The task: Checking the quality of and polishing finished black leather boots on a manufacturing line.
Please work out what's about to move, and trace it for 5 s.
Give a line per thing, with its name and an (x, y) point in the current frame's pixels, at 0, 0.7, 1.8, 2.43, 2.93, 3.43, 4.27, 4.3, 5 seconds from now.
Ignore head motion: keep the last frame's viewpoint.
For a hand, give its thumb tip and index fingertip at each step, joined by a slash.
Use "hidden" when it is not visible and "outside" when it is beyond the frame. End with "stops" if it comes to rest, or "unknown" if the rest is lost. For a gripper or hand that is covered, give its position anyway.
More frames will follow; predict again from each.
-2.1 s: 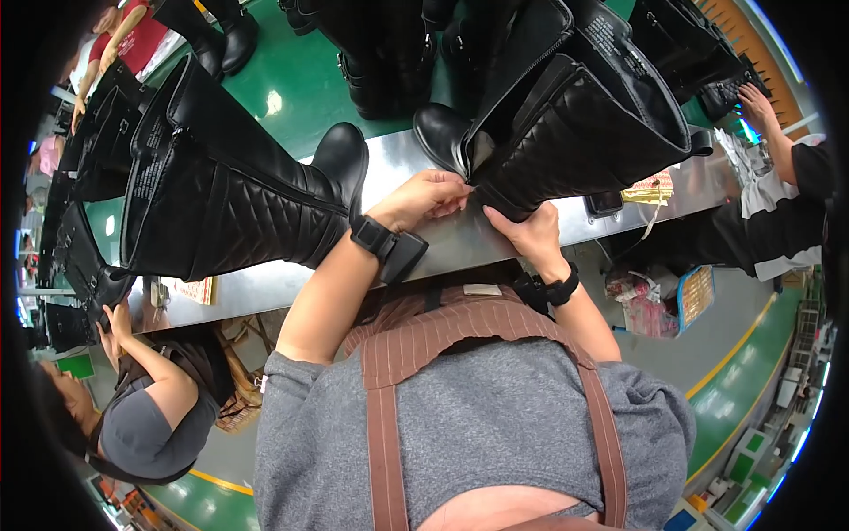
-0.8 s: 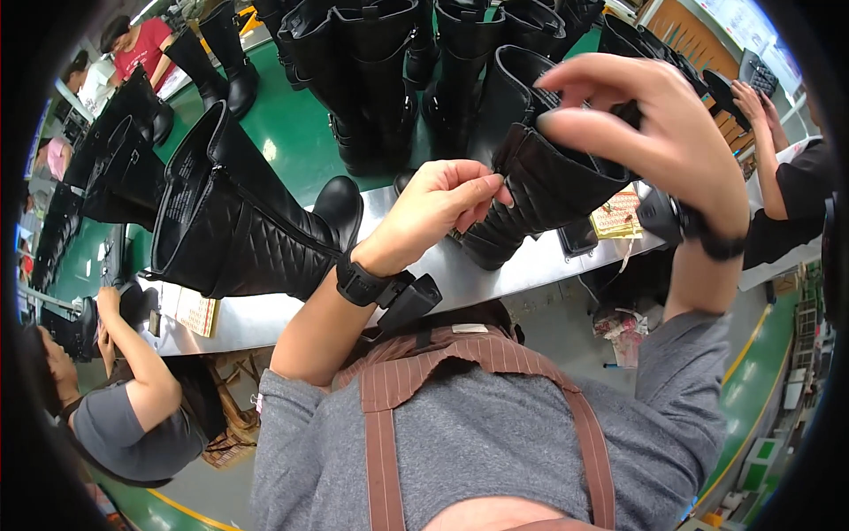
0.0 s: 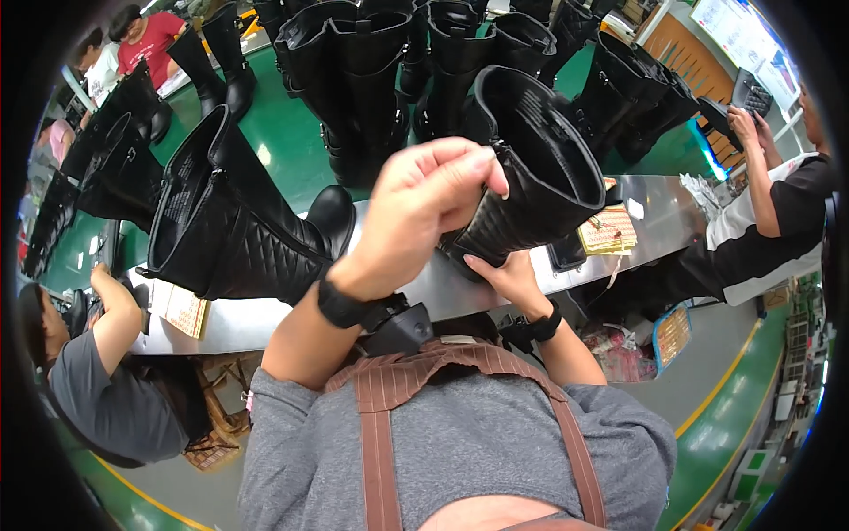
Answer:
black quilted leather boot: (241, 226) (248, 228) (253, 262) (408, 309) (316, 174) (303, 173) (298, 137) (298, 138) (405, 185)
black quilted leather boot: (531, 179) (494, 189) (535, 232) (487, 290) (427, 154) (421, 151) (432, 113) (431, 115) (548, 175)
left hand: (489, 162)/(502, 195) (324, 311)/(285, 276) (361, 288)/(357, 255) (318, 228)/(357, 219) (282, 268)/(321, 236) (275, 268)/(307, 240) (290, 271)/(316, 238) (291, 270)/(316, 238) (320, 263)/(357, 247)
right hand: (470, 264)/(477, 235) (460, 290)/(456, 252) (433, 274)/(427, 248) (504, 208)/(468, 179) (484, 227)/(444, 213) (476, 228)/(438, 216) (472, 238)/(437, 220) (472, 238)/(437, 220) (523, 231)/(548, 159)

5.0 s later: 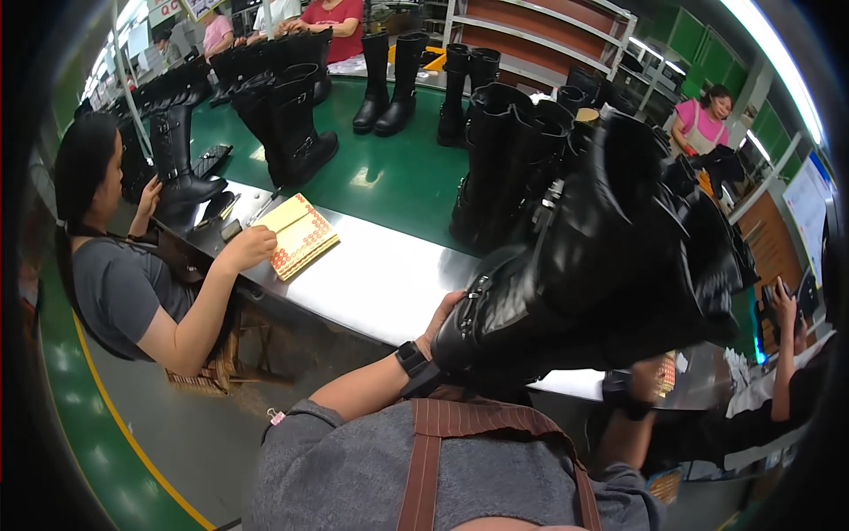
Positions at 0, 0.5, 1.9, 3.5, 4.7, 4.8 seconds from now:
black quilted leather boot: (557, 265) (577, 339) (596, 317) (510, 121) hidden hidden
black quilted leather boot: (650, 299) (617, 368) (581, 273) (491, 122) hidden hidden
pair of black buckled boots: (285, 129) (285, 129) (373, 127) stops
left hand: (461, 289)/(496, 293) (496, 309)/(520, 319) (387, 164)/(362, 155) (363, 219)/(364, 217) (240, 411)/(193, 379) (259, 427)/(214, 406)
right hand: (620, 331)/(652, 289) (668, 296)/(669, 252) (645, 289)/(659, 259) (523, 72)/(534, 74) (564, 301)/(563, 299) (561, 308)/(560, 306)

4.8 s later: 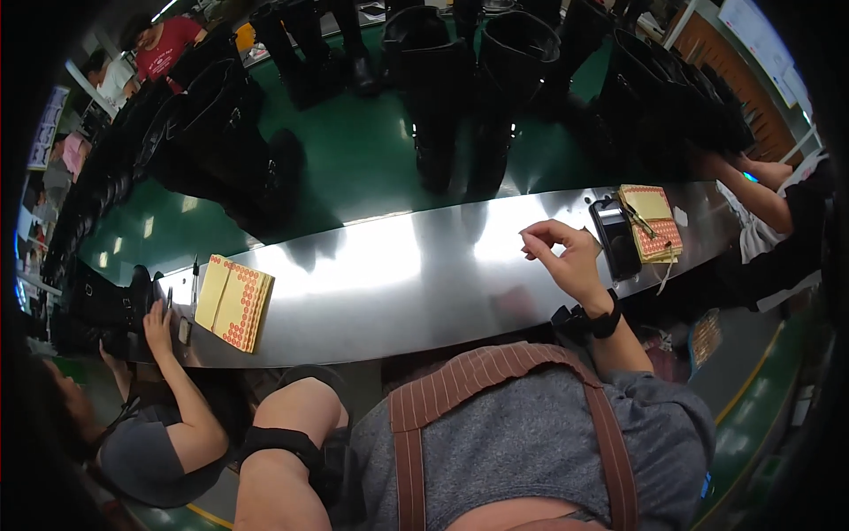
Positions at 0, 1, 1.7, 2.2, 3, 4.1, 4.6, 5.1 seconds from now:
black quilted leather boot: hidden hidden hidden hidden (380, 30) (380, 30) (374, 38) (383, 49)
black buckled leather boot: (431, 100) (431, 100) (493, 82) (532, 77) stops
black buckled leather boot: (504, 100) (504, 100) (578, 86) (582, 80) (581, 91) (581, 91) hidden hidden
black quilted leather boot: hidden hidden (407, 42) (407, 42) (409, 41) (194, 219) (223, 253) (229, 241)
black quilted leather boot: hidden hidden hidden (449, 49) (437, 38) (277, 223) (260, 287) (268, 281)
right hand: (527, 240)/(525, 235) (494, 203)/(523, 164) (550, 150)/(561, 128) (552, 135)/(570, 115) (544, 267)/(539, 270) (396, 119)/(402, 118) (360, 81)/(396, 57) (402, 106)/(415, 67)

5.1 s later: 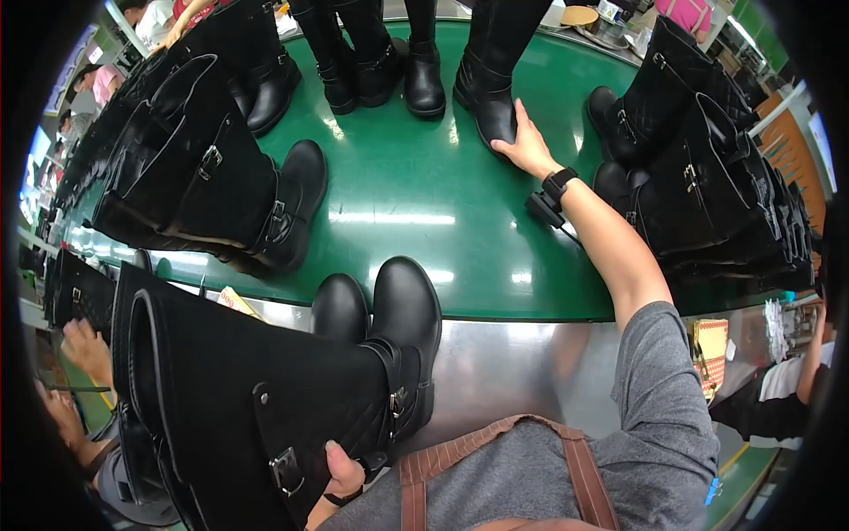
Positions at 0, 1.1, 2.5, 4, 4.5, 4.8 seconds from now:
black quilted leather boot: (239, 325) (252, 317) (252, 316) (233, 337) (284, 312) (329, 329)
black quilted leather boot: (292, 392) (289, 392) (309, 391) (325, 401) (335, 413) (357, 422)
left hand: (325, 437)/(289, 429) (332, 446)/(289, 435) (341, 442)/(301, 441) (365, 428)/(318, 410) (337, 405)/(307, 393) (341, 401)/(318, 389)
right hand: (493, 142)/(521, 95) (482, 155)/(503, 100) (480, 144)/(512, 100) (470, 168)/(474, 143) (704, 307)/(698, 246) (705, 392)/(698, 379)

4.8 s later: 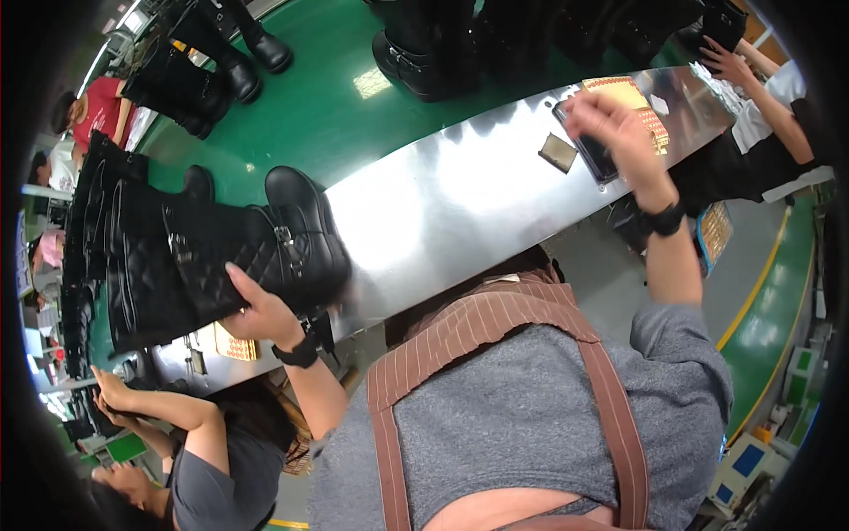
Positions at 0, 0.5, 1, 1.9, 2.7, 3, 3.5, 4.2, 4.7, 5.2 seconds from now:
black quilted leather boot: (199, 212) (254, 187) (274, 219) (284, 229) (310, 239) (302, 224) (304, 297) (271, 273) (271, 242) (268, 236)
black quilted leather boot: (232, 263) (363, 183) (402, 177) (553, 114) stops
left hand: (230, 263)/(221, 268) (380, 195)/(362, 199) (413, 273)/(364, 221) (419, 282)/(310, 287) (212, 214)/(203, 241) (196, 205)/(176, 223) (390, 453)/(394, 428) (227, 367)/(173, 375) (365, 263)/(296, 270) (386, 274)/(349, 264)
right hand: (573, 101)/(563, 100) (556, 161)/(547, 147) (442, 243)/(443, 163) (533, 238)/(547, 230) (236, 192)/(274, 191) (395, 229)/(404, 226) (333, 224)/(311, 166) (333, 171)/(341, 163) (395, 252)/(400, 243) (380, 253)/(396, 266)

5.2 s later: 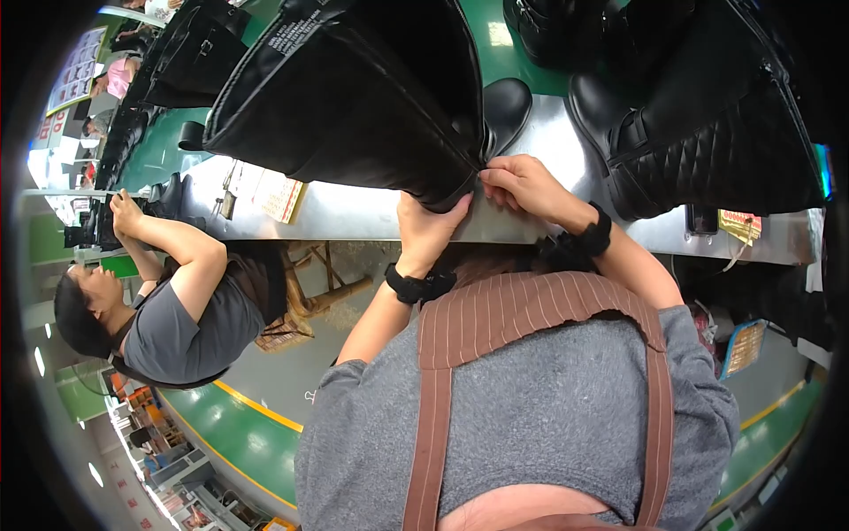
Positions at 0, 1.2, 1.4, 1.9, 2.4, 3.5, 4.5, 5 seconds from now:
black quilted leather boot: (371, 106) (365, 105) (365, 105) (379, 109) (433, 109) (336, 168) (438, 42) (437, 48)
black quilted leather boot: (696, 133) (714, 144) (713, 137) (704, 129) (700, 160) (485, 181) (609, 61) (586, 57)
left hand: (469, 197)/(438, 171) (575, 195)/(574, 186) (577, 201)/(570, 191) (473, 202)/(457, 170) (485, 141)/(512, 126) (471, 215)/(465, 143) (396, 134)/(441, 106) (397, 140)/(437, 115)
right hand: (478, 172)/(486, 193) (625, 198)/(647, 171) (623, 191)/(633, 179) (615, 192)/(621, 168) (654, 178)/(622, 152) (611, 102)/(572, 89) (655, 156)/(617, 125) (641, 149)/(601, 128)

